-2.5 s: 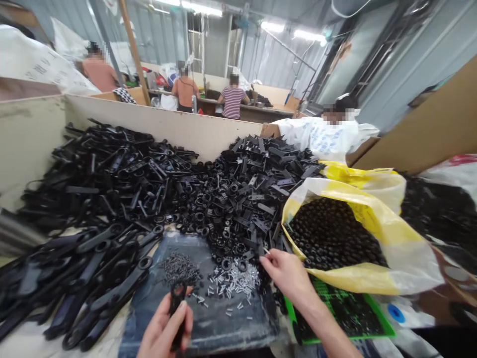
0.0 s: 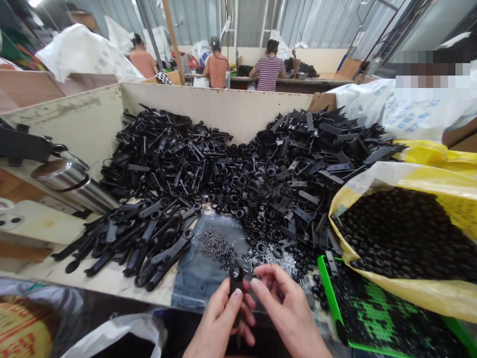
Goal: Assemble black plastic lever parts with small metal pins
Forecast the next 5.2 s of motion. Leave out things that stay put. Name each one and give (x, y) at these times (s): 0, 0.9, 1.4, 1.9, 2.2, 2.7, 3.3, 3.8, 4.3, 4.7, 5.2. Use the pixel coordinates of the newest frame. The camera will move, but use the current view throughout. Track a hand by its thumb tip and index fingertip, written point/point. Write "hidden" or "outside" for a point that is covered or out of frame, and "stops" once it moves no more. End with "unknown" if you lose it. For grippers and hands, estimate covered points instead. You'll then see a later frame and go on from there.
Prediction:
black plastic lever with ring end: (236, 286) (242, 284) (196, 279) hidden hidden hidden hidden hidden hidden hidden hidden
black plastic lever with ring end: hidden hidden hidden hidden hidden (230, 271) (217, 292) (233, 307) (235, 311) (234, 312) (241, 315)
left hand: (244, 288)/(252, 284) (234, 296)/(236, 288) (193, 290)/(198, 273) (147, 234)/(152, 224) (152, 247)/(157, 238) (233, 254)/(236, 249) (232, 266)/(227, 267) (243, 312)/(244, 291) (243, 326)/(246, 297) (248, 321)/(249, 300) (248, 314)/(256, 306)
right hand: (248, 283)/(248, 281) (244, 274)/(244, 275) unknown

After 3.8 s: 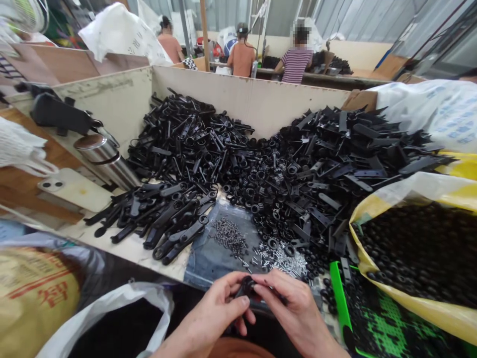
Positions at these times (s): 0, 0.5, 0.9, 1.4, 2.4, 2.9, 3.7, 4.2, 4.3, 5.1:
black plastic lever with ring end: (243, 291) (244, 295) (243, 296) (249, 300) (235, 289) (234, 309) (232, 311) (214, 272) (211, 266) (223, 263)
thin metal pick tool: (274, 292) (275, 296) (274, 296) (265, 288) (251, 274) hidden hidden (279, 281) (276, 276) (259, 268)
left hand: (253, 297)/(254, 279) (251, 310)/(254, 285) (257, 306)/(257, 288) (257, 300)/(264, 295) (243, 297)/(240, 282) (243, 315)/(244, 302) (242, 308)/(245, 309) (227, 273)/(224, 269) (227, 266)/(222, 265) (242, 261)/(234, 271)
right hand: (260, 284)/(249, 284) (260, 289)/(251, 294) (259, 290)/(251, 295) (262, 300)/(260, 276) (241, 279)/(232, 271) (244, 304)/(233, 292) (252, 288)/(240, 279) (264, 274)/(258, 277) (262, 268)/(256, 273) (242, 266)/(242, 275)

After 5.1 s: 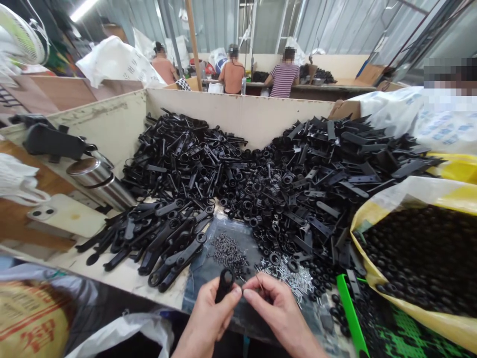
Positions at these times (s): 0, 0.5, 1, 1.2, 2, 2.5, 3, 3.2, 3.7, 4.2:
black plastic lever with ring end: (224, 286) (207, 276) (211, 263) (208, 272) (229, 296) (234, 300) (239, 312) (245, 310) (244, 310) (243, 305)
thin metal pick tool: (262, 289) (267, 294) (266, 299) (269, 291) (272, 294) (274, 303) (276, 310) (278, 307) (273, 311) hidden
left hand: (244, 283)/(236, 293) (220, 273)/(217, 279) (215, 261)/(215, 264) (228, 269)/(223, 278) (250, 293)/(243, 304) (253, 299)/(247, 307) (255, 299)/(251, 308) (259, 326)/(259, 310) (252, 326)/(255, 306) (245, 311)/(248, 311)
right hand: (245, 288)/(245, 298) (250, 297)/(250, 306) (249, 300)/(250, 310) (252, 293)/(250, 300) (255, 296)/(253, 305) (256, 301)/(255, 311) (261, 303)/(257, 304) (262, 303)/(260, 304) (254, 308)/(253, 310) (258, 316)/(246, 310)

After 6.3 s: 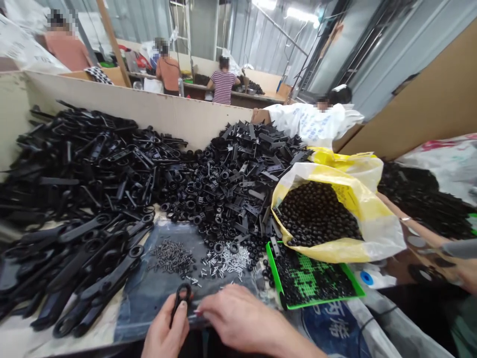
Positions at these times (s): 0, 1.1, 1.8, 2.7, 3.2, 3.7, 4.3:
black plastic lever with ring end: hidden (186, 289) (173, 294) (186, 292) (184, 294) (169, 323) (86, 259)
flat black plastic cover plate: hidden (208, 280) (191, 299) (190, 290) (185, 288) (172, 318) hidden
right hand: (210, 307)/(202, 310) (212, 280)/(213, 267) (194, 309)/(191, 293) (192, 297)/(190, 287) (199, 288)/(198, 280) (175, 320)/(176, 309) (176, 211)/(176, 214)

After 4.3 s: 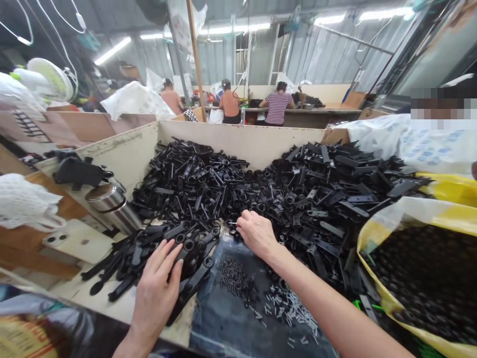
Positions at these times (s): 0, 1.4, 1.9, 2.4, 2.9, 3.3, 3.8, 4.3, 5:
black plastic lever with ring end: hidden hidden (241, 352) outside (267, 348) (267, 354) outside outside outside
right hand: (240, 229)/(240, 231) (281, 306)/(283, 322) (267, 300)/(264, 289) (282, 342)/(267, 322) (287, 343)/(274, 335) (289, 347)/(273, 341) outside/(273, 351) outside outside

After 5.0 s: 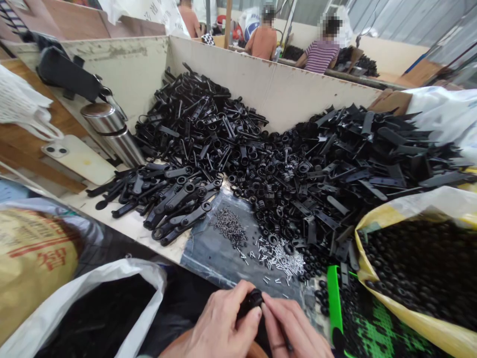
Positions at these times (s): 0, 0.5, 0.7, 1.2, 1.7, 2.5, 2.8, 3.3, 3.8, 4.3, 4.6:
black plastic lever with ring end: (250, 301) (252, 303) (252, 304) (251, 305) (249, 308) (242, 286) (235, 278) (234, 281) (229, 302) (230, 315) (231, 292)
thin metal pick tool: (279, 345) (279, 345) (278, 343) (277, 338) hidden hidden (262, 270) (261, 273) hidden hidden hidden
left hand: (257, 308)/(258, 307) (253, 327)/(256, 300) (251, 330)/(257, 305) (248, 326)/(254, 296) (250, 318)/(259, 297) (234, 292)/(243, 275) (243, 286)/(243, 279) (240, 286)/(231, 272) (243, 291)/(241, 286) (245, 302)/(244, 310) (235, 290)/(233, 285)
right hand: (270, 311)/(260, 300) (267, 314)/(258, 304) (267, 312)/(259, 303) (267, 314)/(257, 305) (261, 310)/(261, 286) (252, 282)/(243, 271) (249, 271)/(240, 262) (243, 277)/(236, 264) (244, 284)/(233, 271) (250, 294)/(235, 279) (248, 298)/(240, 272)

